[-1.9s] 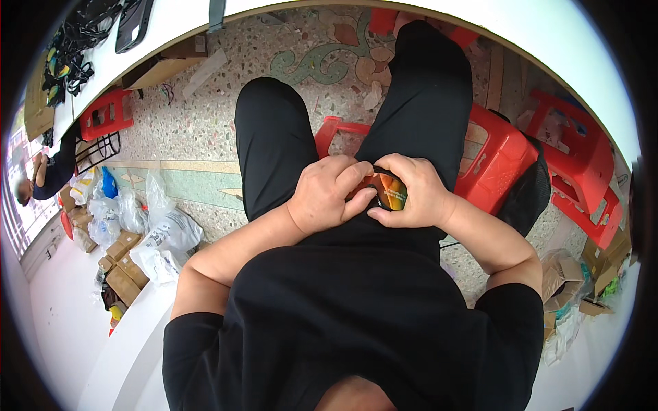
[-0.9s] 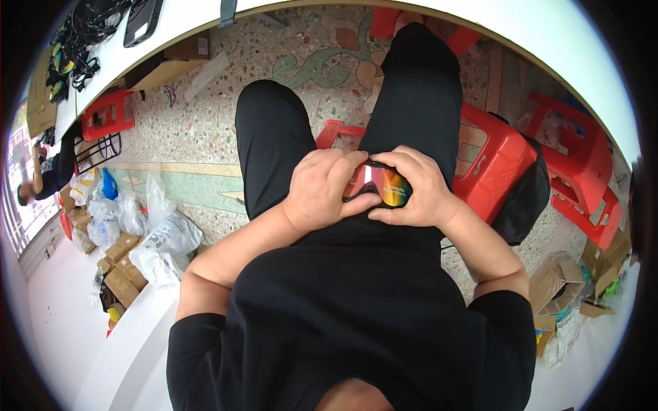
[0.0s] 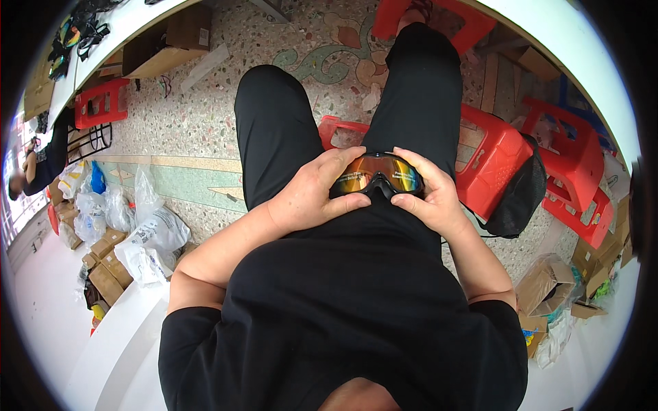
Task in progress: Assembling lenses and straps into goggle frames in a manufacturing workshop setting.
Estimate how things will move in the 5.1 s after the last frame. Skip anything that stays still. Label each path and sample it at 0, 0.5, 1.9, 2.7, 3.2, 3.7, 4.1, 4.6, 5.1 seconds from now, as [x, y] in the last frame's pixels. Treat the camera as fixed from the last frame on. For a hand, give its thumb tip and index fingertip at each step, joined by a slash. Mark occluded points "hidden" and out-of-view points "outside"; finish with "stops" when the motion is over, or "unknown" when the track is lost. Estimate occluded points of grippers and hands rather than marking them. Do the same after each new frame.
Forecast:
left hand: [365, 206]/[363, 148] [370, 191]/[370, 142] [375, 184]/[378, 140] [383, 186]/[372, 143] [385, 194]/[379, 144] [376, 196]/[373, 152] [379, 190]/[376, 171] [371, 204]/[378, 137] [379, 193]/[380, 136]
right hand: [391, 202]/[396, 152] [403, 195]/[409, 173] [404, 200]/[414, 179] [404, 185]/[406, 168] [405, 190]/[412, 145] [404, 189]/[401, 153] [398, 186]/[397, 154] [398, 192]/[402, 149] [397, 192]/[400, 144]

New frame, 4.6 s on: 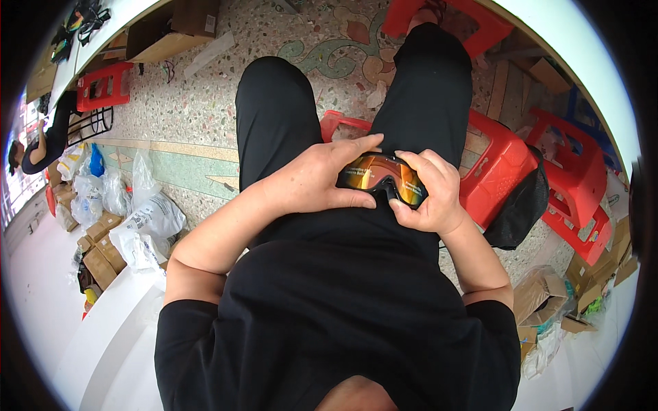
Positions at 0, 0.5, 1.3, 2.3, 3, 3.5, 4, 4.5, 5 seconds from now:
black goggles with mirrored lens: [385, 175] [389, 170] [383, 178] [384, 181] [423, 156] hidden hidden hidden hidden
left hand: [368, 208]/[380, 139] [377, 197]/[383, 139] [370, 201]/[375, 156] [375, 184]/[377, 134] [368, 151]/[369, 116] [372, 129]/[371, 121] [382, 134]/[378, 128] [391, 147]/[388, 136] [325, 128]/[326, 114]
right hand: [396, 198]/[404, 154] [396, 198]/[403, 149] [386, 199]/[400, 156] [381, 194]/[411, 145] [445, 171]/[452, 147] unknown

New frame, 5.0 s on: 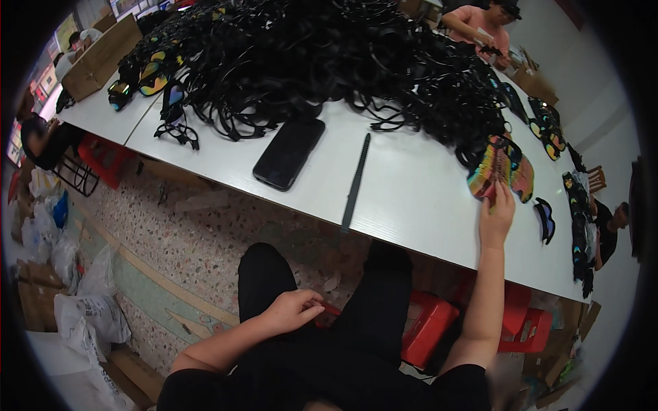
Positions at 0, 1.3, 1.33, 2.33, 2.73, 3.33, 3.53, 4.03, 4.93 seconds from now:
rainbow mirrored goggle lens: [489, 188] [499, 199] [500, 199] [337, 288] [338, 283] [349, 302] [340, 300] [346, 307] [343, 303]
black goggle frame: hidden [344, 108] [351, 125] [322, 292] [316, 286] [333, 309] [322, 303] [329, 307] [328, 306]
left hand: [320, 309]/[319, 300] [326, 92]/[345, 74] [327, 106]/[348, 85] [323, 274]/[325, 273] [313, 263]/[315, 266] [330, 282]/[330, 289] [319, 276]/[318, 283] [325, 282]/[328, 286] [328, 286]/[330, 279]
right hand: [488, 198]/[498, 182] [493, 201]/[505, 193] [493, 201]/[505, 193] [346, 298]/[353, 284] [346, 293]/[353, 278] [349, 308]/[358, 295] [343, 307]/[353, 294] [348, 316]/[360, 301] [348, 311]/[356, 298]

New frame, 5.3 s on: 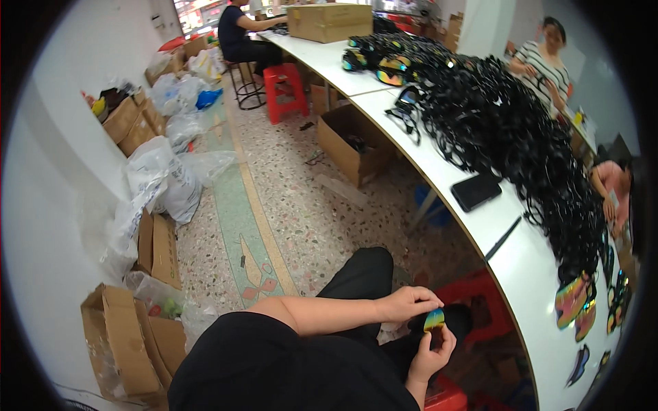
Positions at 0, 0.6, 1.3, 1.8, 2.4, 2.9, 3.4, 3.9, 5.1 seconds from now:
rainbow mirrored goggle lens: [435, 322] [437, 319] [419, 324] [418, 328] [416, 326] [415, 333] [423, 326] [418, 324] [410, 331]
left hand: [433, 305]/[440, 306] [429, 309]/[442, 301] [408, 335]/[438, 311] [405, 342]/[436, 321] [397, 341]/[427, 319] [396, 343]/[427, 323] [409, 331]/[433, 300] [410, 314]/[425, 300] [393, 345]/[423, 326]
right hand: [425, 335]/[441, 326] [428, 333]/[441, 324] [417, 338]/[433, 331] [415, 343]/[431, 336] [416, 342]/[432, 333] [425, 343]/[433, 326] [407, 347]/[435, 333] [402, 348]/[430, 332] [420, 344]/[426, 328]

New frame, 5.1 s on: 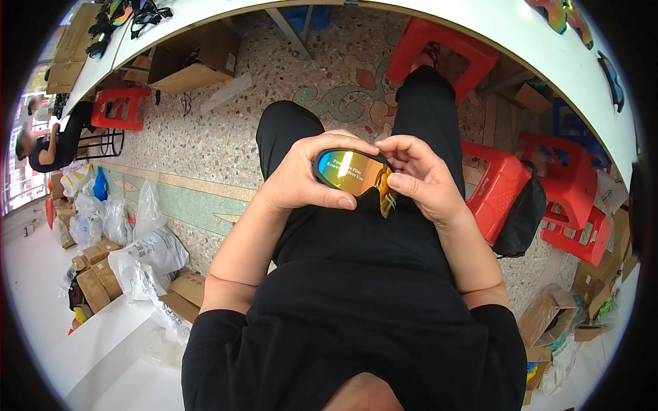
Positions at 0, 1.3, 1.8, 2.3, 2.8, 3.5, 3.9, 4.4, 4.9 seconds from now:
rainbow mirrored goggle lens: [362, 174] [369, 163] [364, 166] [369, 172] [374, 171] [363, 169] [371, 177] [389, 180] [381, 169]
black goggle frame: [358, 171] [365, 162] [362, 166] [365, 170] [368, 168] [362, 169] [371, 177] [385, 174] [380, 168]
left hand: [354, 211]/[371, 153] [364, 195]/[372, 138] [361, 203]/[372, 143] [365, 204]/[381, 153] [368, 201]/[383, 152] [361, 208]/[371, 142] [360, 203]/[372, 146] [380, 207]/[378, 150] [364, 177]/[360, 142]
right hand: [392, 175]/[382, 147] [385, 205]/[402, 151] [380, 208]/[389, 159] [398, 172]/[389, 143] [402, 167]/[398, 160] [386, 207]/[395, 163] [387, 208]/[395, 163] [428, 152]/[390, 150] [436, 164]/[407, 155]

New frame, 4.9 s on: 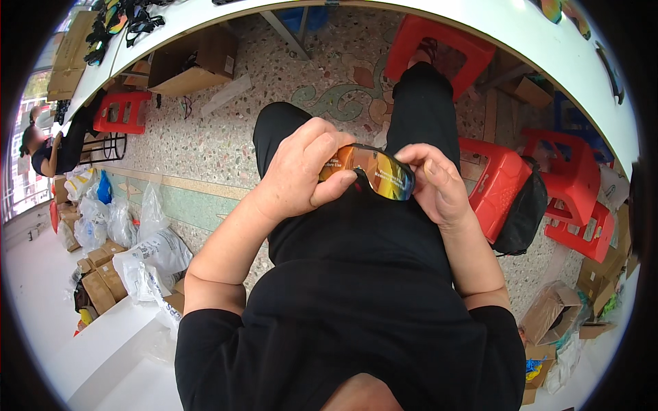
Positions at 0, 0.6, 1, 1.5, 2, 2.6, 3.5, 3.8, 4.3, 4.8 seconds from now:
rainbow mirrored goggle lens: [370, 169] [359, 150] [364, 143] [363, 127] [374, 135] [392, 146] [380, 144] [389, 166] [390, 164] [385, 149]
black goggle frame: [369, 167] [360, 157] [367, 151] [366, 133] [376, 141] [394, 153] [383, 152] [390, 171] [389, 165] [385, 153]
left hand: [353, 178]/[349, 142] [339, 154]/[332, 128] [352, 158]/[333, 123] [356, 145]/[330, 118] [373, 149]/[347, 121] [399, 181]/[364, 133] [372, 161]/[354, 129] [379, 177]/[369, 147] [382, 183]/[371, 147] [346, 115]/[355, 112]
right hand: [427, 162]/[397, 154] [433, 161]/[399, 146] [434, 152]/[404, 132] [413, 185]/[400, 127] [415, 155]/[404, 143] [391, 164]/[394, 148] [399, 191]/[410, 192] [403, 199]/[401, 139] [392, 175]/[399, 146] [391, 172]/[405, 139]

